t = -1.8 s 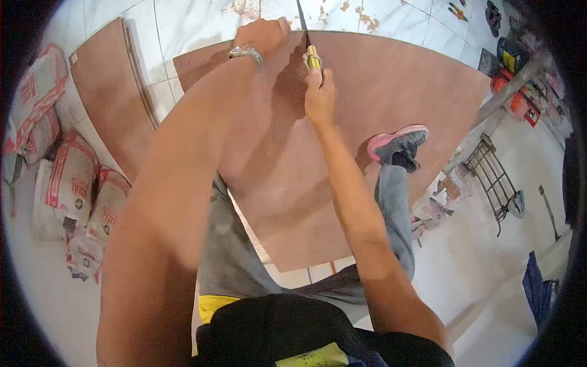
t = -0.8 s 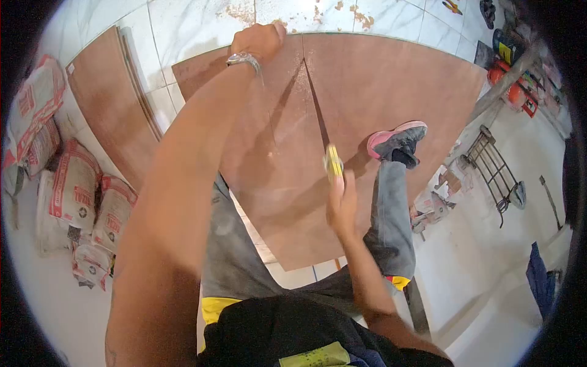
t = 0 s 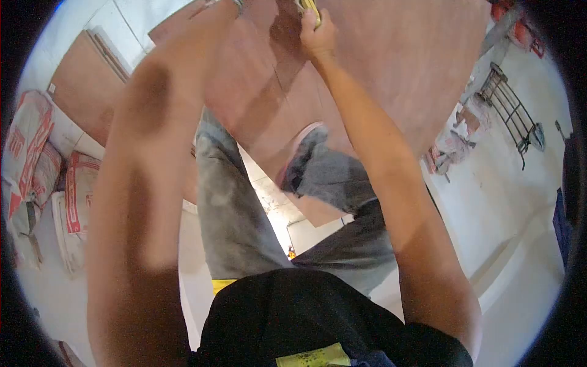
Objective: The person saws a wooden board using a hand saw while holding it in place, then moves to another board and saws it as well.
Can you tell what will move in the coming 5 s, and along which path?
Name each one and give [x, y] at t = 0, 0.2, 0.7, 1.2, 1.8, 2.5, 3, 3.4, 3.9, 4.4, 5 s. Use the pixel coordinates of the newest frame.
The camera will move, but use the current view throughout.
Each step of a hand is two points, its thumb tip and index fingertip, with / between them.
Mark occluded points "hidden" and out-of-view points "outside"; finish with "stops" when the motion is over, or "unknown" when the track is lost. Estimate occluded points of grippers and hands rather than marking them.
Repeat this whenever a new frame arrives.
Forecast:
hand saw with yellow handle: [308, 7] outside outside outside [308, 16] [298, 23] [297, 20] [296, 13] [295, 7] [320, 55] [313, 39]
large brown plywood sheet: [339, 78] [331, 70] [355, 56] [352, 59] [313, 221] [313, 221] [313, 221] [313, 221] [331, 80] [328, 77] [326, 80]
left hand: outside outside outside outside [172, 147]/[147, 136] [174, 127]/[156, 137] [175, 135]/[158, 135] [173, 118]/[160, 120] outside outside outside
right hand: [304, 11]/[313, 16] [302, 11]/[310, 16] [297, 16]/[303, 21] [294, 16]/[302, 17] [292, 22]/[293, 12] [211, 41]/[214, 29] [219, 29]/[220, 16] [287, 33]/[292, 17] [294, 34]/[302, 30] [336, 75]/[327, 83] [329, 63]/[327, 60]

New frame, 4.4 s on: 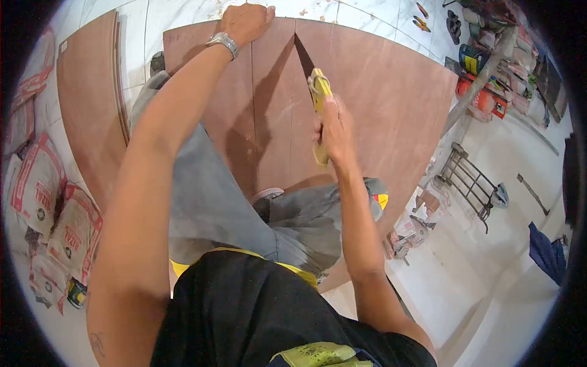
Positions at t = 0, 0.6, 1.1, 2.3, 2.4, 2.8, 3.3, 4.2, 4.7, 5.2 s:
hand saw with yellow handle: [316, 77] [312, 65] [318, 85] [312, 77] [328, 129] [303, 46] [321, 108] [303, 43] [301, 35] [323, 116]
right hand: [329, 96]/[316, 109] [323, 85]/[319, 90] [323, 124]/[323, 115] [316, 112]/[316, 107] [334, 168]/[330, 162] [307, 60]/[303, 70] [330, 135]/[326, 138] [309, 56]/[303, 68] [306, 46]/[301, 56] [329, 129]/[323, 132]

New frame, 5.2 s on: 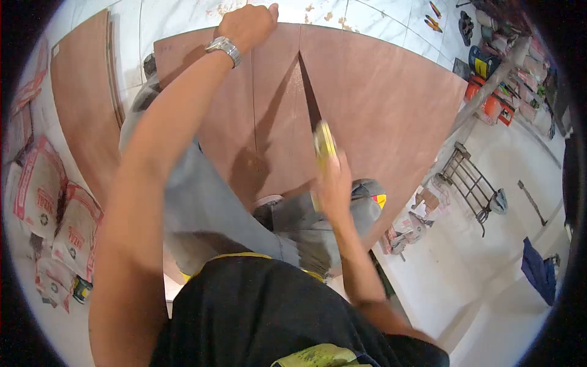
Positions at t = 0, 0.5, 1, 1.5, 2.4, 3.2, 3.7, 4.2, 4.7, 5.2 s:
hand saw with yellow handle: [322, 127] [308, 60] [306, 42] [306, 61] [308, 60] [319, 124] [303, 45] [304, 63] [325, 159] [303, 45]
right hand: [327, 141]/[322, 141] [310, 84]/[306, 94] [309, 61]/[307, 65] [308, 80]/[304, 87] [314, 78]/[311, 87] [324, 155]/[320, 151] [307, 58]/[302, 70] [309, 92]/[310, 90] [330, 185]/[328, 173] [307, 59]/[302, 69]

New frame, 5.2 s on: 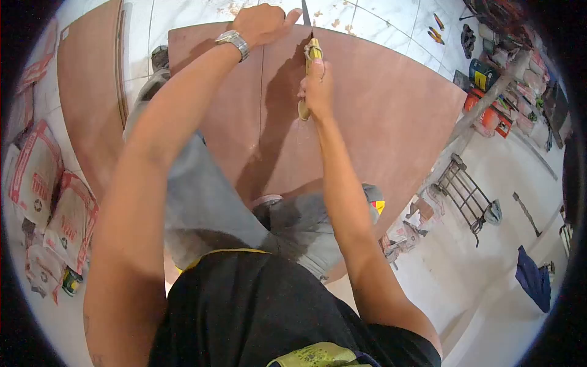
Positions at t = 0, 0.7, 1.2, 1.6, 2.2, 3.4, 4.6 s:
hand saw with yellow handle: [314, 46] [314, 44] [314, 52] [326, 134] [332, 143] [315, 53] [325, 119]
right hand: [316, 59]/[310, 69] [315, 62]/[312, 70] [315, 66]/[312, 72] [327, 153]/[326, 148] [340, 178]/[332, 179] [320, 65]/[315, 71] [330, 148]/[326, 144]

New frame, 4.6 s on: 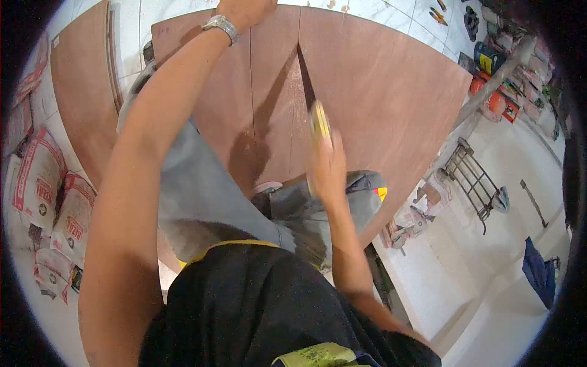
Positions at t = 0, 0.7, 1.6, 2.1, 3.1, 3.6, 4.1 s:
hand saw with yellow handle: [316, 106] [319, 93] [304, 31] [304, 26] [325, 143] [310, 59] [305, 36]
right hand: [322, 137]/[319, 133] [328, 127]/[322, 123] [309, 43]/[304, 54] [307, 40]/[305, 48] [329, 173]/[325, 161] [315, 82]/[311, 86] [310, 52]/[304, 65]

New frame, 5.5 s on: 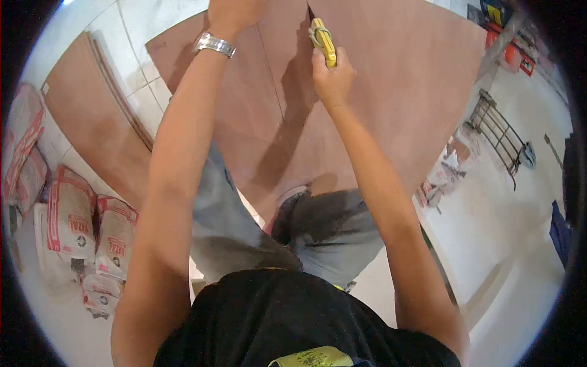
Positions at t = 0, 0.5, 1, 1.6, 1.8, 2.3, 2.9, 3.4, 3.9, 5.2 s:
hand saw with yellow handle: [319, 29] [317, 37] [318, 40] [342, 103] [348, 110] [354, 136] [354, 141] [316, 36] [329, 71] [312, 32]
large brown plywood sheet: [321, 96] [339, 107] [340, 110] [339, 109] [339, 108] [336, 106] [337, 110] [343, 102] [342, 107] [336, 102]
right hand: [315, 50]/[329, 58] [318, 53]/[318, 58] [328, 57]/[321, 63] [353, 133]/[348, 129] [361, 142]/[355, 135] [358, 158]/[354, 146] [361, 174]/[357, 170] [320, 55]/[314, 61] [339, 96]/[335, 92] [318, 49]/[313, 60]

